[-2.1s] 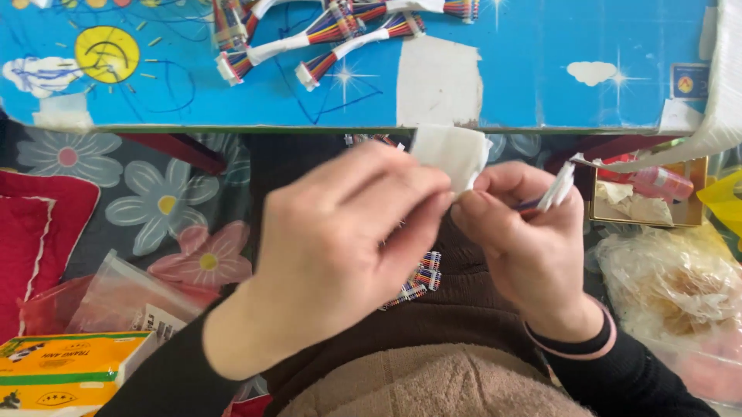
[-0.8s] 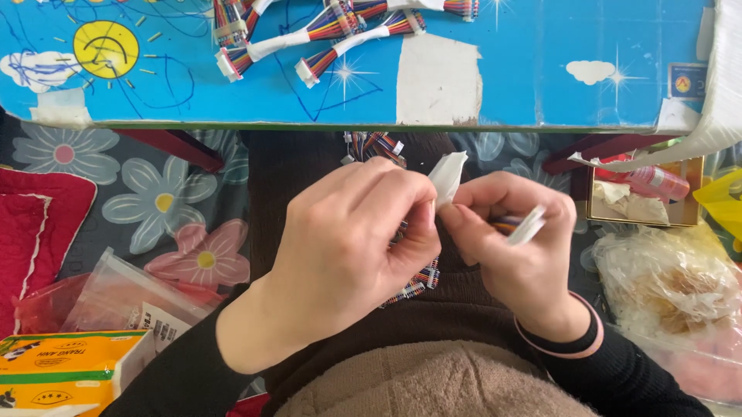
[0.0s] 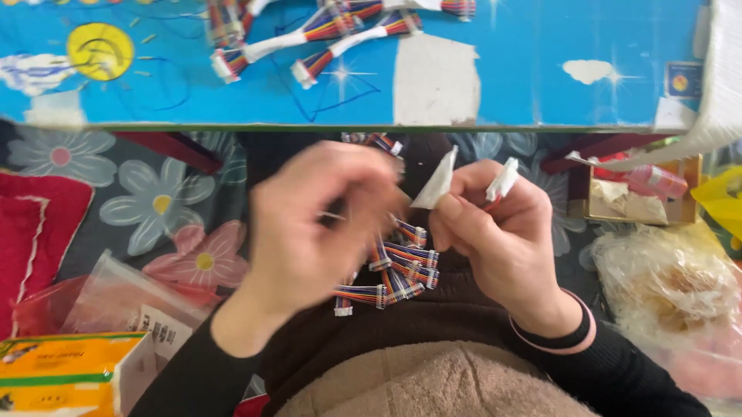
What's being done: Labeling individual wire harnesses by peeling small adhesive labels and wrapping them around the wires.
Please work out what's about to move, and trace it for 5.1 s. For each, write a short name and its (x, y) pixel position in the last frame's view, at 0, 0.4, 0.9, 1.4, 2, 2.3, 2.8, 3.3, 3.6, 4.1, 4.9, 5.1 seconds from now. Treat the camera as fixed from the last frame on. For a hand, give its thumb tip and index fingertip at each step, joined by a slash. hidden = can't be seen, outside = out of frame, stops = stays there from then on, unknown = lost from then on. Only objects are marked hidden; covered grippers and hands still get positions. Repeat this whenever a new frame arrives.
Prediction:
multicolored wire harness: (492, 203) (490, 224) (601, 248) (501, 169) (482, 183) (475, 194) (475, 191) (476, 189) (625, 192) (575, 163) (488, 152) (448, 173)
white square adhesive label: hidden (411, 198) (261, 107) (313, 121) (313, 130) stops
white square adhesive label: hidden hidden hidden hidden hidden hidden hidden (415, 177) (252, 80) (418, 125) (406, 134) (406, 134)
white square adhesive label: (436, 182) (420, 193) (488, 244) (440, 167) (430, 162) (436, 167) (421, 169) (421, 177) (536, 182) (510, 160) (441, 177) (440, 188)
left hand: (391, 190)/(393, 187) (391, 172)/(392, 181) (224, 123)/(230, 128) (324, 138)/(306, 148) (417, 194)/(414, 183) (425, 194)/(414, 179) (400, 183)/(400, 188) (425, 183)/(400, 189) (212, 80)/(218, 116) (431, 152)/(408, 138) (426, 182)/(433, 183) (471, 203)/(448, 195)
right hand: (443, 200)/(447, 201) (439, 216)/(443, 223) (542, 271)/(534, 257) (474, 186)/(465, 180) (443, 190)/(438, 189) (434, 191)/(430, 197) (434, 205)/(440, 206) (444, 202)/(451, 207) (555, 216)/(568, 201) (539, 184)/(541, 170) (492, 171)/(471, 142) (465, 191)/(460, 173)

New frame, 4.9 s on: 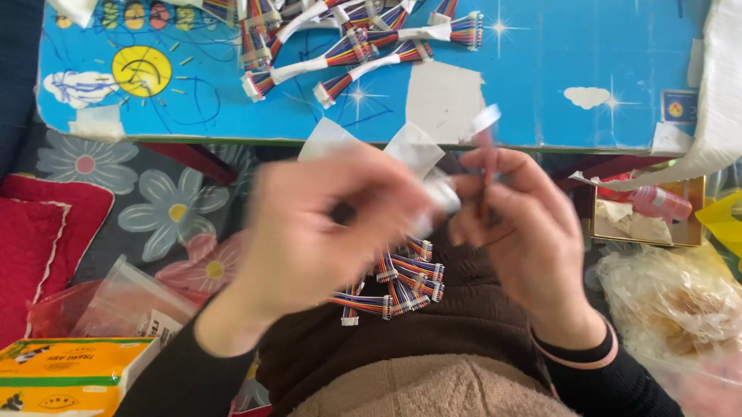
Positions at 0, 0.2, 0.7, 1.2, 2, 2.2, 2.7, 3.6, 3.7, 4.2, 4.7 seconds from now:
multicolored wire harness: (486, 174) (447, 193) (441, 195) (437, 207) (439, 243) (443, 249) (416, 238) (342, 45) stops
white square adhesive label: (438, 197) (439, 206) (440, 200) (455, 218) (441, 240) (443, 249) (416, 237) (342, 45) stops
left hand: (424, 201)/(431, 201) (467, 221)/(446, 213) (459, 197)/(430, 206) (446, 195)/(431, 148) (436, 261)/(439, 247) (436, 270)/(443, 256) (421, 233)/(414, 234) (301, 41)/(300, 52) (360, 50)/(363, 12) (396, 239)/(393, 224) (393, 243)/(388, 231)
right hand: (489, 191)/(471, 163) (463, 210)/(459, 192) (468, 208)/(456, 197) (464, 235)/(469, 228) (453, 250)/(472, 246) (456, 255)/(442, 244) (437, 237)/(436, 236) (414, 269)/(366, 253) (397, 256)/(365, 256) (417, 248)/(419, 254) (407, 247)/(421, 241)

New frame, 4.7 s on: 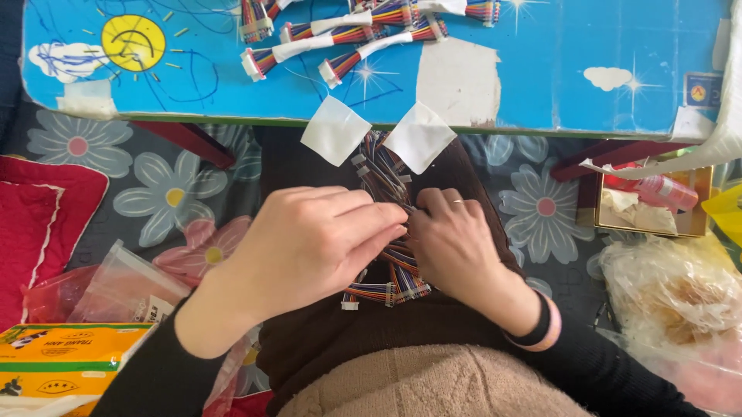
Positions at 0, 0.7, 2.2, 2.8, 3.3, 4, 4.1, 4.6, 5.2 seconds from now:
multicolored wire harness: (412, 213) (420, 234) (517, 171) (506, 183) (512, 179) (469, 186) (469, 183) (457, 201) (448, 227)
white square adhesive label: (419, 137) (419, 137) (434, 118) (461, 198) (461, 179) (464, 197) (459, 194) (466, 209) (445, 226)
left hand: (401, 231)/(395, 218) (424, 234)/(418, 243) (426, 125)/(403, 129) (472, 203)/(435, 160) (472, 270)/(454, 173) (474, 202)/(451, 200) (469, 195)/(446, 195) (456, 198)/(433, 159) (448, 241)/(445, 235)
right hand: (410, 235)/(425, 229) (427, 242)/(416, 253) (522, 184)/(505, 189) (512, 202)/(505, 198) (516, 191)/(499, 199) (474, 201)/(462, 185) (483, 208)/(462, 186) (469, 227)/(472, 213) (458, 239)/(468, 214)

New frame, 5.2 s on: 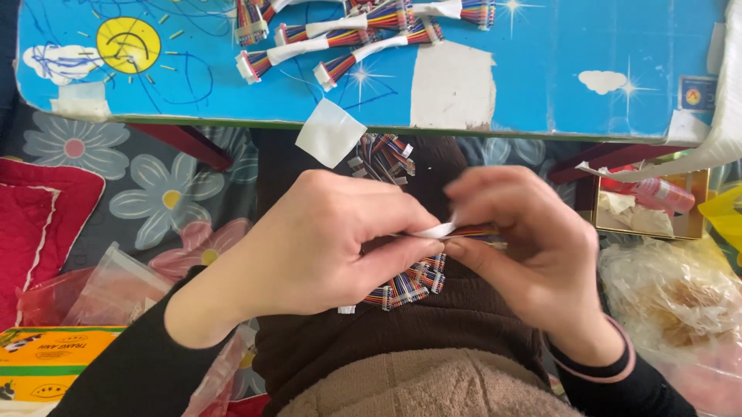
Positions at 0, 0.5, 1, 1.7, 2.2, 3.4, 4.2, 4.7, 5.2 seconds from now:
multicolored wire harness: (438, 233) (432, 241) (434, 236) (333, 27) hidden hidden hidden hidden hidden
multicolored wire harness: hidden hidden hidden hidden (446, 194) (426, 252) (447, 184) (451, 189) (428, 191)
white square adhesive label: (330, 132) (330, 132) (330, 132) (330, 132) (330, 132) (330, 132) (406, 160) (415, 192) (423, 200)
white square adhesive label: (435, 232) (432, 241) (434, 236) (328, 23) hidden hidden hidden hidden hidden
left hand: (437, 248)/(434, 242) (426, 241)/(420, 244) (423, 210)/(418, 217) outside/(288, 30) (412, 243)/(420, 162) (429, 266)/(438, 256) (414, 179)/(400, 178) (402, 192)/(397, 192) (440, 199)/(415, 202)
right hand: (449, 244)/(459, 220) (439, 252)/(443, 239) (438, 240)/(437, 232) (394, 232)/(420, 220) (504, 192)/(502, 204) (434, 265)/(425, 298) (448, 202)/(438, 204) (458, 208)/(447, 202) (440, 206)/(421, 191)

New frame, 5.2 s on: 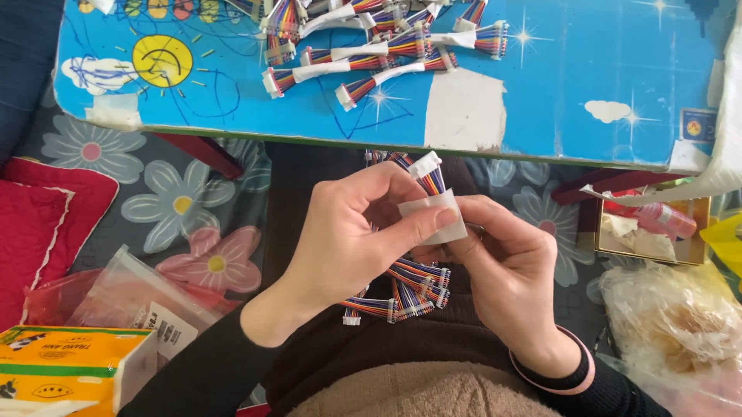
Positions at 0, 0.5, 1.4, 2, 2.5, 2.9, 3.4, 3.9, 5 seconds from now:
multicolored wire harness: (438, 208) (430, 209) (416, 237) (430, 253) (429, 245) (433, 254) (443, 251) (437, 267) (450, 246)
white square adhesive label: (434, 218) (425, 214) (421, 232) (427, 254) (429, 245) (433, 254) (453, 248) (444, 267) (454, 244)
left hand: (451, 217)/(426, 219) (447, 205)/(419, 217) (422, 255)/(418, 261) (428, 285)/(429, 262) (422, 239)/(418, 240) (437, 254)/(424, 242) (455, 298)/(449, 250) (440, 277)/(444, 260) (456, 290)/(459, 237)
right hand: (449, 224)/(431, 208) (448, 237)/(448, 226) (424, 258)/(437, 257) (443, 256)/(435, 246) (448, 247)/(438, 238) (443, 259)/(442, 258) (470, 244)/(457, 259) (436, 279)/(426, 270) (457, 250)/(456, 239)

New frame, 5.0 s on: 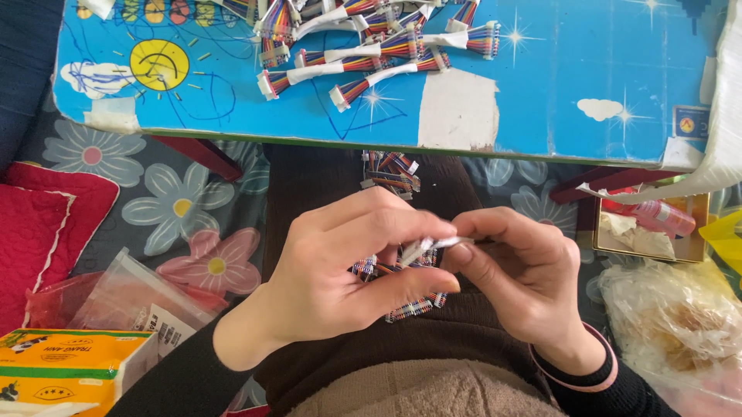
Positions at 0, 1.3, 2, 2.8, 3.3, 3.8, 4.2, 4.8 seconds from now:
multicolored wire harness: (443, 243) (364, 254) hidden hidden hidden hidden hidden hidden
large pile of white-taped wire harnesses: (364, 37) (364, 37) (364, 37) outside outside outside stops
small bunch of bare wire harnesses: (394, 243) (394, 243) (394, 243) (394, 243) (394, 243) (394, 243) (394, 235) (382, 271)
left hand: (448, 286)/(450, 234) (354, 271)/(348, 261) (380, 129)/outside outside unknown
right hand: (451, 248)/(450, 237) (376, 275)/(369, 253) (433, 88)/(424, 62) outside unknown

